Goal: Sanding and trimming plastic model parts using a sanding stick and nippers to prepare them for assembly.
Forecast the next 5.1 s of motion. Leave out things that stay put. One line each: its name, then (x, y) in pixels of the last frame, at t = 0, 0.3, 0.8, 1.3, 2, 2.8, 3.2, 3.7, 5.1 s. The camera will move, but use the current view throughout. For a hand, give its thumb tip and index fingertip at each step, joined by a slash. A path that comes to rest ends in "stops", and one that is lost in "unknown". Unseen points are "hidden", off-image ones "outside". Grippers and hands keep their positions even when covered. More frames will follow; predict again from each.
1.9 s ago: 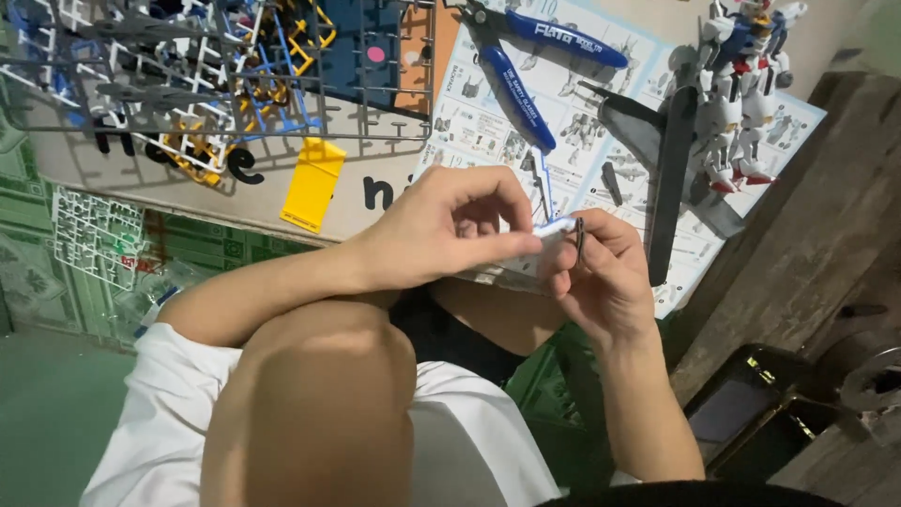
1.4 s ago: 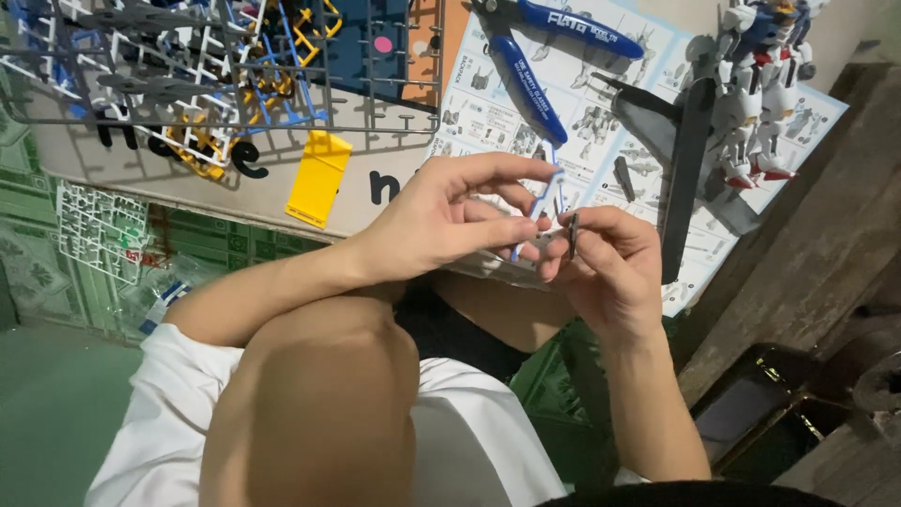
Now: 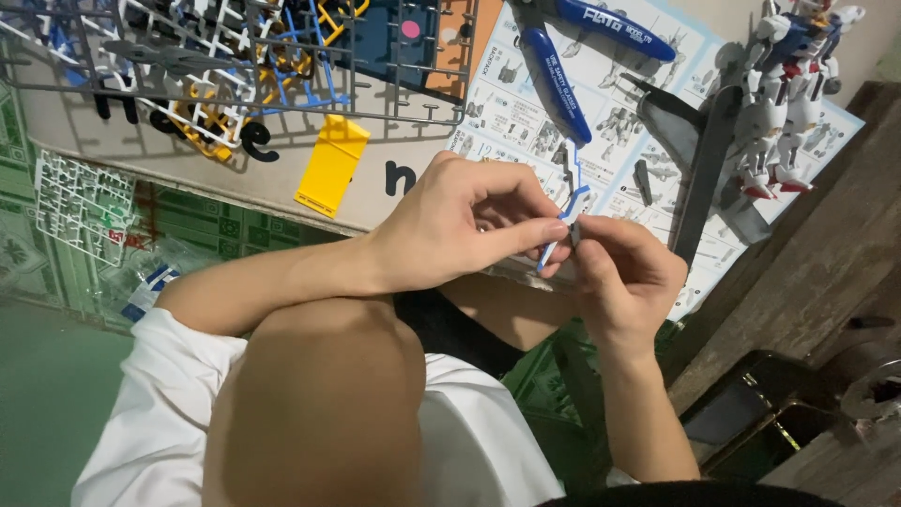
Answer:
small dark grey plastic piece: (574, 234) (572, 236) (574, 248) (580, 252) (579, 255) (571, 256) (571, 251) (578, 244) (578, 244)
left hand: (554, 231)/(562, 226) (553, 229)/(558, 222) (552, 244)/(567, 235) (554, 249)/(567, 236) (550, 248)/(562, 233) (552, 253)/(566, 241) (547, 245)/(561, 232) stops
right hand: (574, 242)/(576, 218) (573, 244)/(583, 224) (571, 258)/(585, 244) (587, 258)/(592, 246) (589, 258)/(591, 242) (574, 263)/(580, 252) (578, 258)/(579, 245) (595, 250)/(594, 234) (593, 253)/(592, 238)

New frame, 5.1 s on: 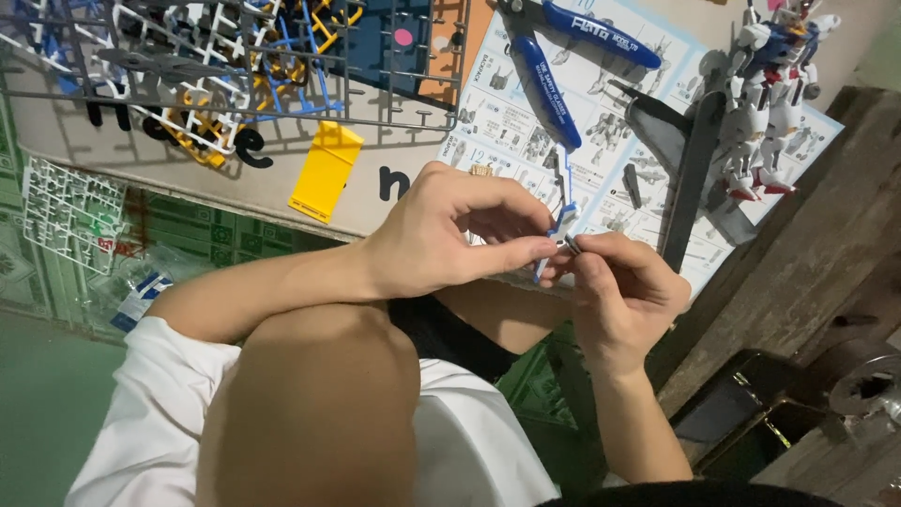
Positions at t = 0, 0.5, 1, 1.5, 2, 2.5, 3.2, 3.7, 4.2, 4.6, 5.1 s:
small dark grey plastic piece: (572, 246) (567, 252) (567, 252) (566, 253) (565, 253) (560, 251) (570, 247) (567, 246) (576, 237) (568, 237) (564, 229)
left hand: (537, 249)/(550, 230) (540, 253)/(553, 235) (543, 255)/(553, 239) (541, 254)/(553, 240) (541, 252)/(551, 236) (538, 246)/(551, 233) (539, 250)/(553, 233) (538, 244)/(550, 230) (539, 240)/(552, 221) (537, 238)/(550, 220) (539, 231)/(549, 212)
right hand: (587, 255)/(586, 241) (563, 260)/(577, 240) (563, 262)/(577, 248) (571, 265)/(575, 247) (561, 263)/(570, 250) (555, 265)/(562, 251) (578, 252)/(578, 238) (587, 246)/(578, 233) (591, 247)/(584, 226) (574, 250)/(584, 231) (563, 241)/(577, 222)

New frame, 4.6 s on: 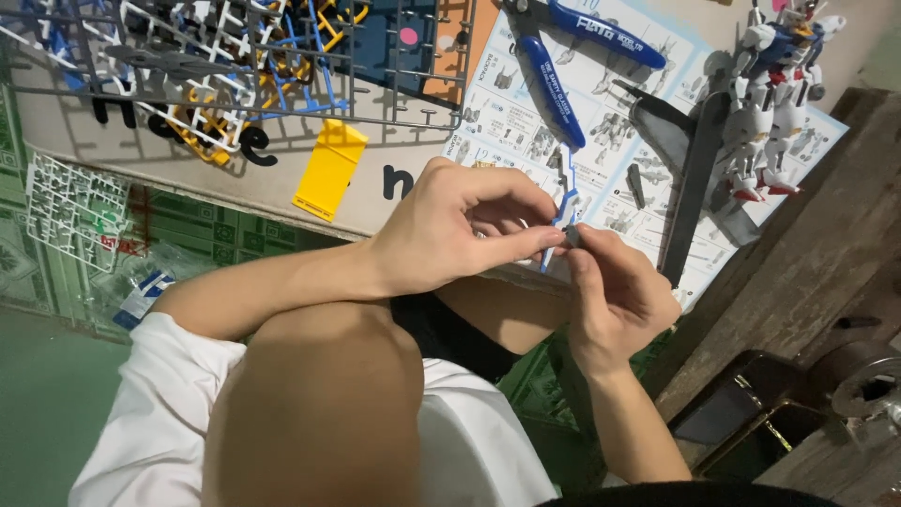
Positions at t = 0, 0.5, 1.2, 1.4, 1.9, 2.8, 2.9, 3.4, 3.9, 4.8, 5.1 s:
blue and white model wing part: (559, 227) (555, 222) (563, 210) (562, 211) (564, 213) (560, 215) (559, 215) (556, 229) (548, 241) (555, 224) (557, 224)
small dark grey plastic piece: (572, 237) (568, 228) (568, 219) (567, 220) (573, 218) (567, 226) (566, 228) (563, 245) (563, 246) (568, 229) (570, 227)
right hand: (578, 250)/(588, 230) (567, 241)/(581, 222) (565, 236)/(579, 222) (566, 234)/(579, 217) (573, 230)/(588, 215) (560, 234)/(573, 223) (559, 236)/(572, 224) (575, 246)/(568, 244) (571, 256)/(573, 245) (569, 243)/(573, 211) (563, 241)/(571, 209)

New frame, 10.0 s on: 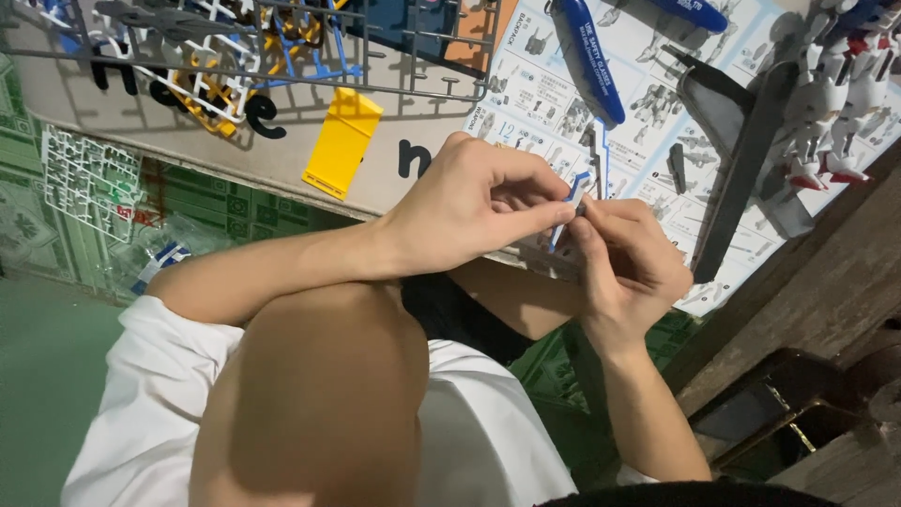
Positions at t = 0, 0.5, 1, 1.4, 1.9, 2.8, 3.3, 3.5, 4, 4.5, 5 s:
left hand: (557, 210)/(568, 206) (558, 209)/(571, 207) (558, 209)/(574, 205) (559, 211)/(571, 207) (559, 213)/(570, 209) (558, 213)/(567, 211) (560, 214)/(572, 210) (562, 213)/(574, 210) (557, 219)/(566, 217) (564, 222)/(569, 221) (567, 227)/(566, 230)
right hand: (578, 216)/(584, 205) (588, 216)/(592, 203) (590, 216)/(594, 203) (588, 217)/(594, 201) (580, 219)/(592, 205) (575, 220)/(578, 214) (587, 219)/(591, 206) (585, 220)/(590, 207) (576, 228)/(585, 209) (586, 231)/(588, 213) (588, 235)/(591, 217)

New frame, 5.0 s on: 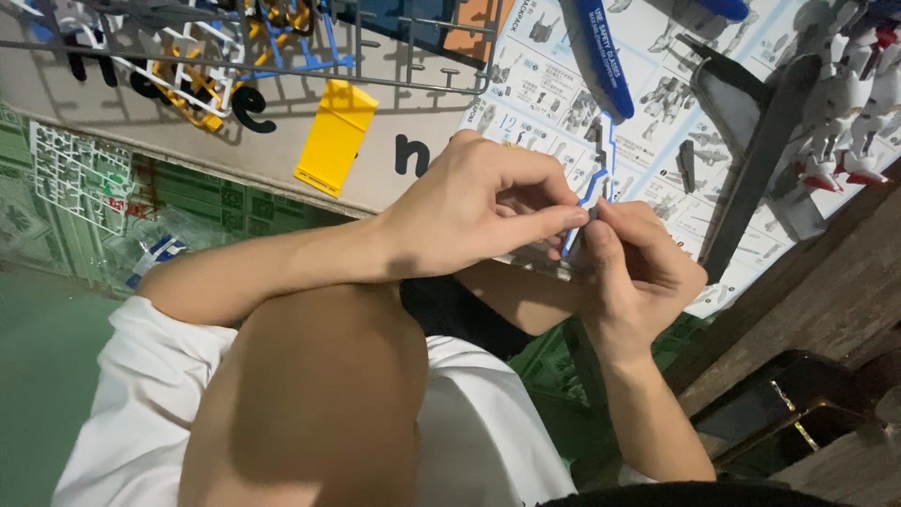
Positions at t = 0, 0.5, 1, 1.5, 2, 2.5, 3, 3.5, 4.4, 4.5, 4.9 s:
small dark grey plastic piece: (593, 214) (588, 213) (580, 209) (580, 212) (577, 209) (576, 218) (601, 234) (601, 248) (614, 234) (603, 243) (606, 221)
right hand: (592, 229)/(597, 211) (587, 228)/(594, 209) (578, 228)/(589, 215) (578, 228)/(587, 218) (579, 221)/(587, 208) (578, 230)/(588, 215) (617, 233)/(606, 199) (614, 243)/(599, 206) (630, 222)/(625, 205) (624, 225)/(610, 201) (620, 224)/(607, 198)

